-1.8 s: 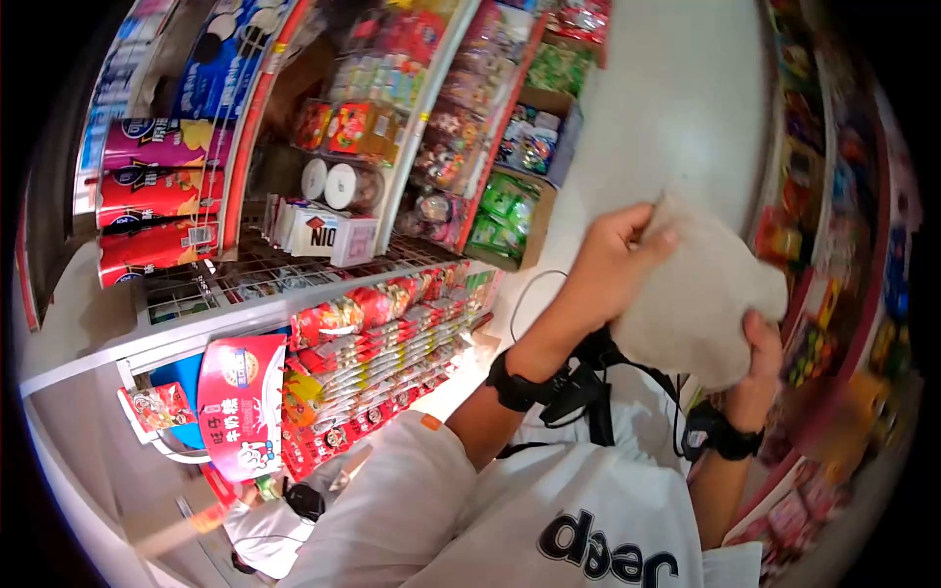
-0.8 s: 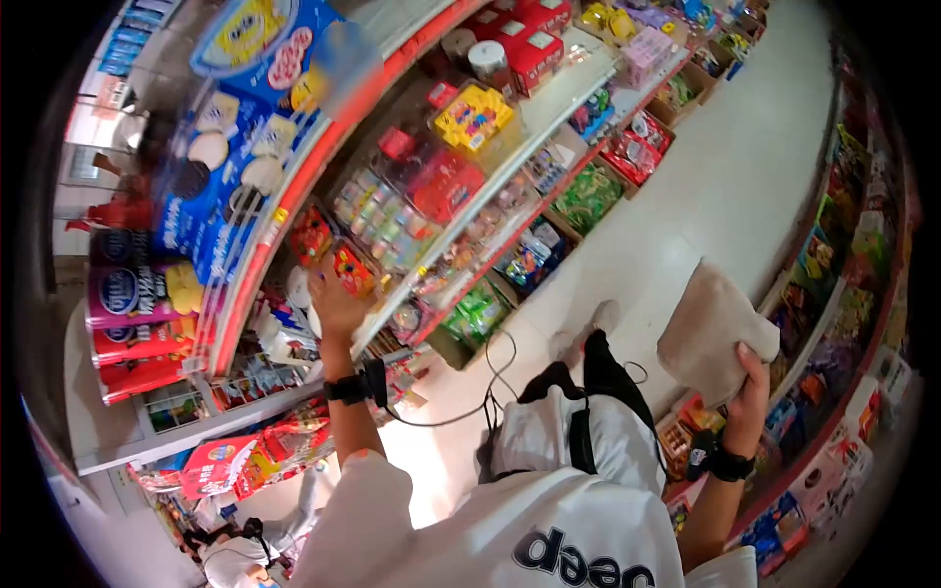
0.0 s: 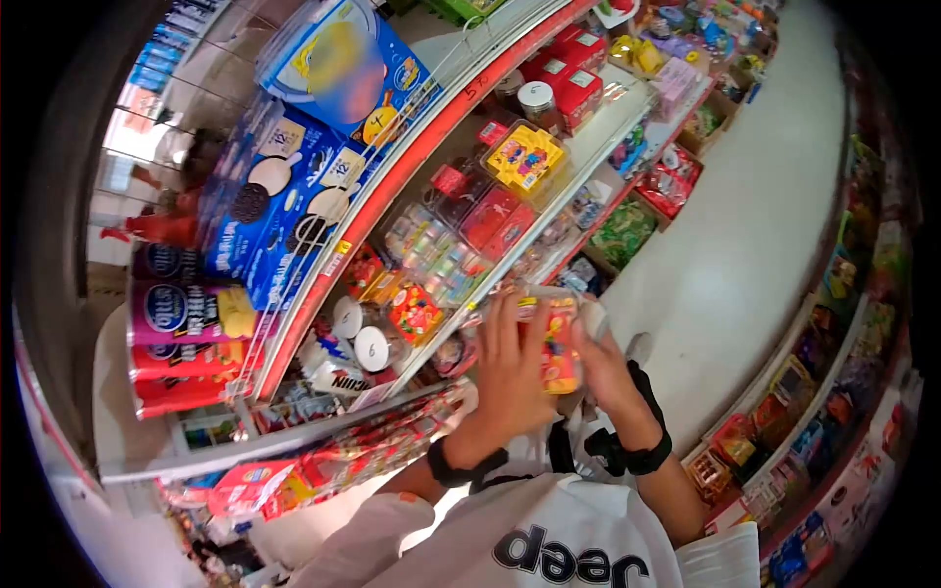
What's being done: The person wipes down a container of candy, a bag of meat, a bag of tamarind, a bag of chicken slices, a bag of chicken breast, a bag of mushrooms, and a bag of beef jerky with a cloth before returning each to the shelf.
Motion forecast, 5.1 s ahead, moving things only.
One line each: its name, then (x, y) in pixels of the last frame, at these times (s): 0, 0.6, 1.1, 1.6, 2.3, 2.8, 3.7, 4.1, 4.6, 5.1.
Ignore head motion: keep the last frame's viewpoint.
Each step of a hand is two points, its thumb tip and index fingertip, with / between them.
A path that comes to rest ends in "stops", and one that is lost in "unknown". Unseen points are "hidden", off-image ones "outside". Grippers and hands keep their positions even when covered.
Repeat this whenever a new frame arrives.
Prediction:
beige cloth: (591, 323) (653, 375) (677, 363) (603, 340) (608, 326) (631, 351) (809, 393) (878, 369) (881, 322) (859, 375)
clear candy container with red label: (547, 344) (603, 356) (603, 362) (585, 353) (562, 342) (561, 309) (746, 327) (811, 343) (834, 339) (838, 358)
left hand: (554, 375)/(546, 299) (541, 332)/(586, 315) (546, 359)/(595, 314) (566, 359)/(591, 327) (530, 345)/(585, 320) (551, 334)/(588, 318) (748, 313)/(756, 293) (828, 327)/(816, 310) (862, 342)/(839, 299) (848, 402)/(847, 313)
right hand: (577, 318)/(573, 299) (648, 345)/(644, 334) (692, 364)/(703, 344) (556, 423)/(557, 365) (572, 388)/(591, 328) (559, 408)/(587, 344) (841, 406)/(825, 376) (868, 389)/(873, 358) (853, 375)/(882, 325) (869, 388)/(859, 367)

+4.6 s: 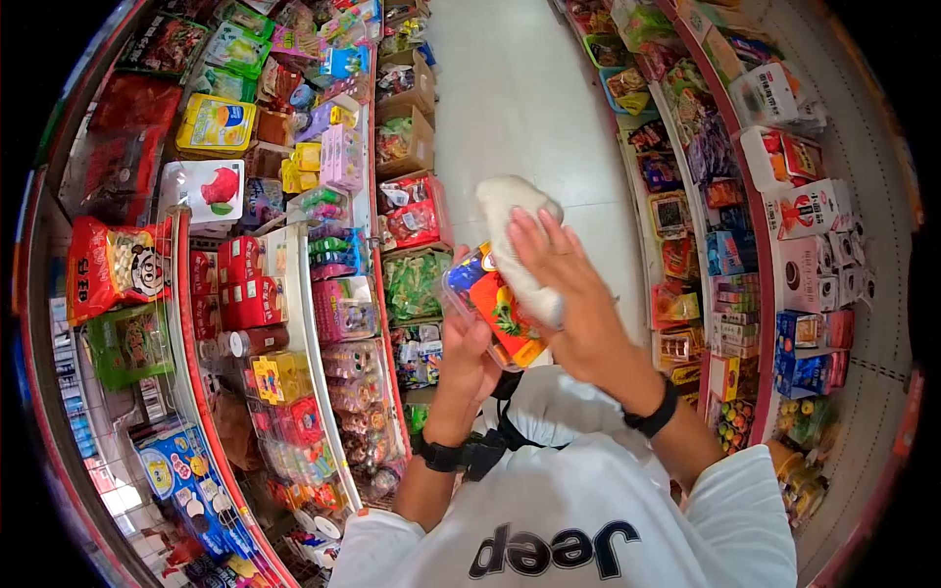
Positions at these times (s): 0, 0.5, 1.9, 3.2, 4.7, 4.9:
beige cloth: (518, 235) (593, 273) (561, 298) (466, 321) (516, 352) (509, 316)
clear candy container with red label: (496, 307) (514, 320) (481, 355) (457, 359) (462, 344) (462, 350)
left hand: (470, 325)/(470, 263) (519, 388)/(477, 277) (509, 392)/(436, 334) (478, 367)/(436, 348) (475, 380)/(413, 346) (477, 378)/(427, 346)
right hand: (537, 325)/(503, 254) (622, 269)/(593, 257) (573, 293)/(553, 289) (482, 359)/(458, 313) (522, 289)/(495, 301) (504, 308)/(490, 306)

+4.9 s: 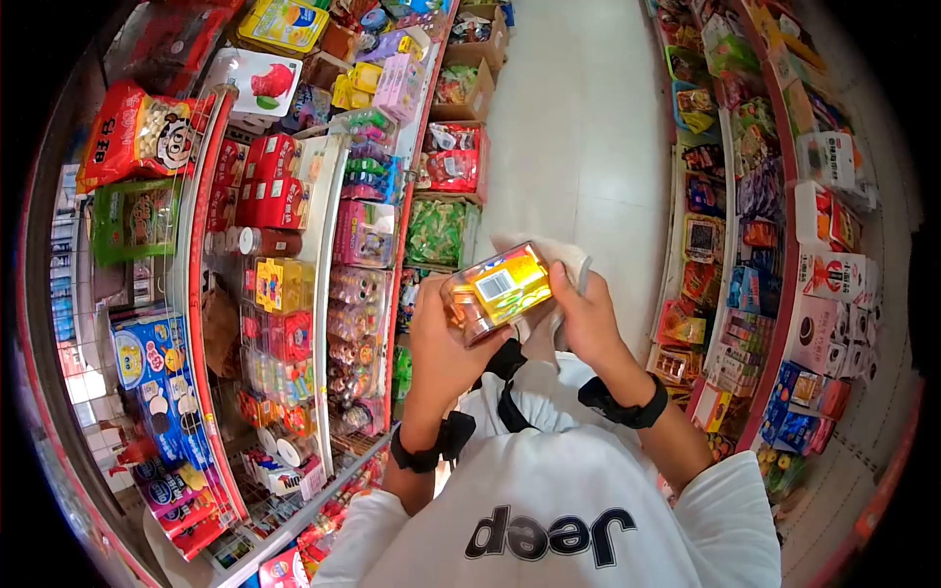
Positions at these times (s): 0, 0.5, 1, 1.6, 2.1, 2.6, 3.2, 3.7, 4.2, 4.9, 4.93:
beige cloth: (556, 272) (501, 259) (535, 275) (564, 315) (548, 237) (520, 260) (543, 344) (571, 256) (470, 279) (373, 382) (372, 384)
clear candy container with red label: (500, 293) (469, 321) (467, 314) (516, 281) (510, 298) (489, 311) (500, 298) (508, 311) (445, 325) (314, 366) (318, 365)
left hand: (506, 327)/(466, 278) (500, 320)/(461, 291) (503, 313)/(460, 285) (524, 320)/(463, 262) (529, 323)/(488, 281) (519, 326)/(477, 286) (508, 343)/(445, 287) (522, 340)/(473, 293) (463, 338)/(418, 315) (304, 375)/(305, 349) (307, 374)/(309, 347)
right hand: (556, 261)/(537, 257) (531, 334)/(498, 285) (534, 353)/(504, 302) (587, 243)/(547, 251) (544, 284)/(537, 235) (512, 327)/(519, 248) (564, 266)/(528, 273) (572, 281)/(550, 249) (489, 327)/(457, 278) (353, 343)/(360, 329) (350, 345)/(357, 330)

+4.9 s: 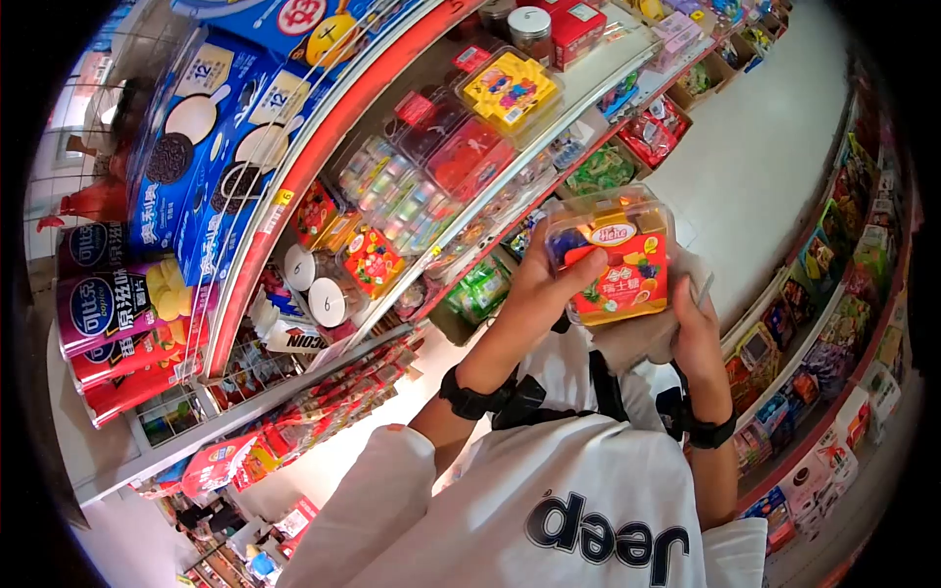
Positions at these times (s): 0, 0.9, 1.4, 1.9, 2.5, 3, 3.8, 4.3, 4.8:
beige cloth: (650, 326) (548, 285) (666, 298) (646, 299) (643, 297) (639, 291) (635, 308) (783, 300) (854, 252)
clear candy container with red label: (610, 257) (384, 202) (357, 260) (360, 257) (360, 257) (356, 267) stops
left hand: (609, 263)/(583, 215) (404, 249)/(358, 161) (368, 290)/(338, 225) (370, 282)/(346, 229) (374, 289)/(346, 237) (318, 316)/(311, 293) (600, 304)/(604, 288) (767, 306)/(761, 285) (813, 124)/(806, 105)
right hand: (684, 274)/(660, 251) (567, 249)/(558, 247) (707, 267)/(690, 265) (681, 267)/(666, 263) (676, 265)/(664, 265) (657, 276)/(656, 265) (633, 342)/(644, 308) (791, 341)/(784, 311) (862, 266)/(851, 236)

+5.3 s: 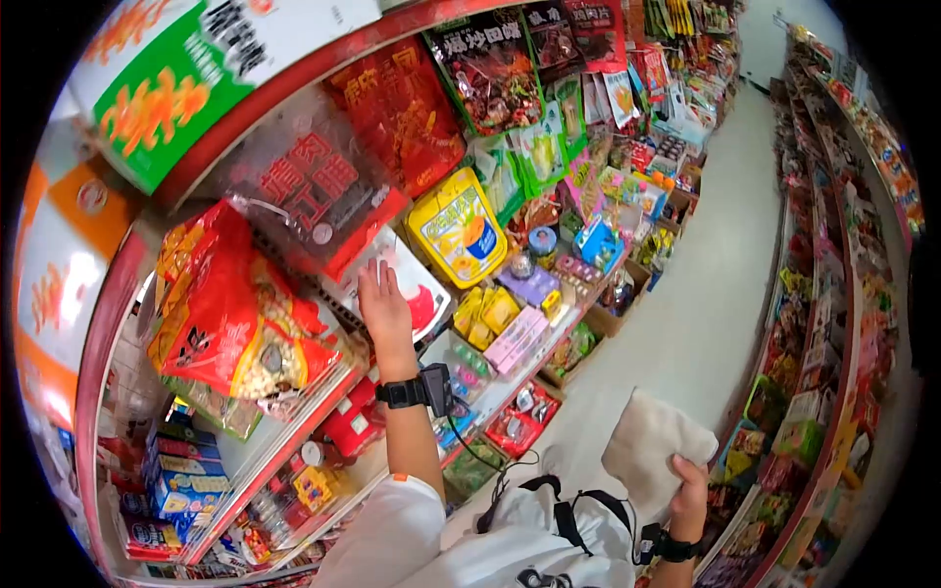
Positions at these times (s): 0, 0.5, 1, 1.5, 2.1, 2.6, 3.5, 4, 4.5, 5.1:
beige cloth: (654, 445) (668, 331) (658, 287) (621, 275) (589, 220) (597, 234) (590, 222) (565, 253) (565, 220) (589, 262)
clear bag of dried meat with red lettering: (309, 185) (315, 190) (333, 188) (401, 154) (538, 165) (529, 191) (552, 229) (543, 208) (481, 222) (446, 198)
left hand: (360, 275)/(368, 265) (340, 258)/(355, 240) (313, 298)/(346, 236) (455, 237)/(432, 217) (586, 268)/(561, 238) (570, 296)/(549, 262) (588, 262)/(575, 255) (580, 266)/(571, 261) (545, 269)/(544, 267) (464, 260)/(411, 254)
right hand: (675, 460)/(678, 433) (690, 330)/(678, 313) (677, 281)/(663, 272) (641, 265)/(629, 260) (612, 268)/(579, 227) (610, 271)/(581, 244) (603, 251)/(577, 227) (588, 305)/(551, 252) (589, 273)/(566, 217) (592, 254)/(570, 260)

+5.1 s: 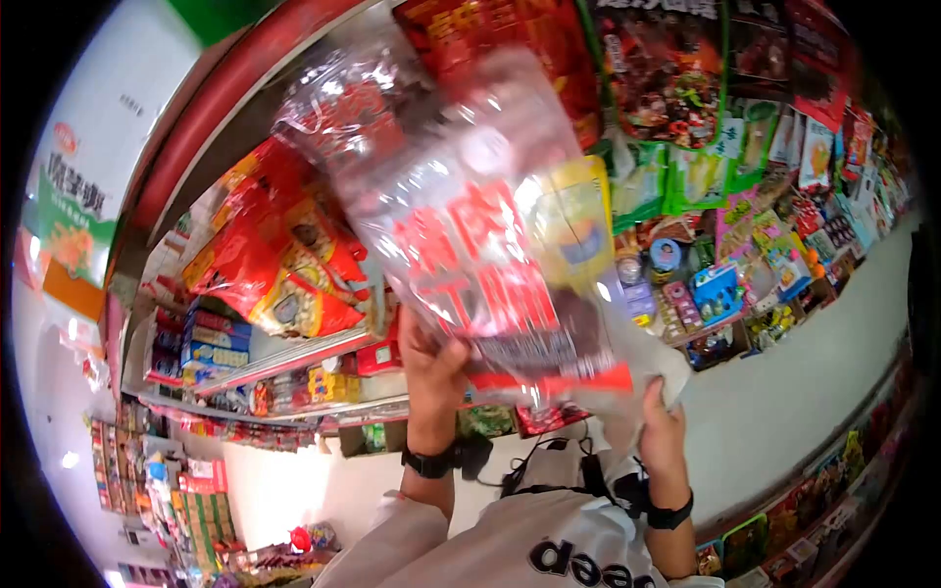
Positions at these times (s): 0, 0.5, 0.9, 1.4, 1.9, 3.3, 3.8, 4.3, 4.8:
beige cloth: (644, 382) (559, 402) (562, 404) (566, 403) (575, 402) (728, 477) (806, 450) (862, 373) (862, 339)
clear bag of dried meat with red lettering: (478, 253) (348, 172) (354, 166) (371, 167) (367, 151) (376, 136) stops
left hand: (465, 340)/(433, 282) (347, 247)/(320, 228) (349, 241)/(324, 224) (352, 227)/(335, 211) (365, 206)/(341, 201) (714, 466)/(722, 453) (809, 346)/(801, 354) (788, 141)/(791, 151) (746, 95)/(736, 85)
right hand: (650, 383)/(632, 359) (584, 412)/(570, 391) (587, 414)/(572, 396) (591, 416)/(578, 393) (599, 414)/(583, 397) (738, 495)/(739, 496) (810, 454)/(805, 455) (869, 375)/(865, 373) (869, 342)/(863, 338)

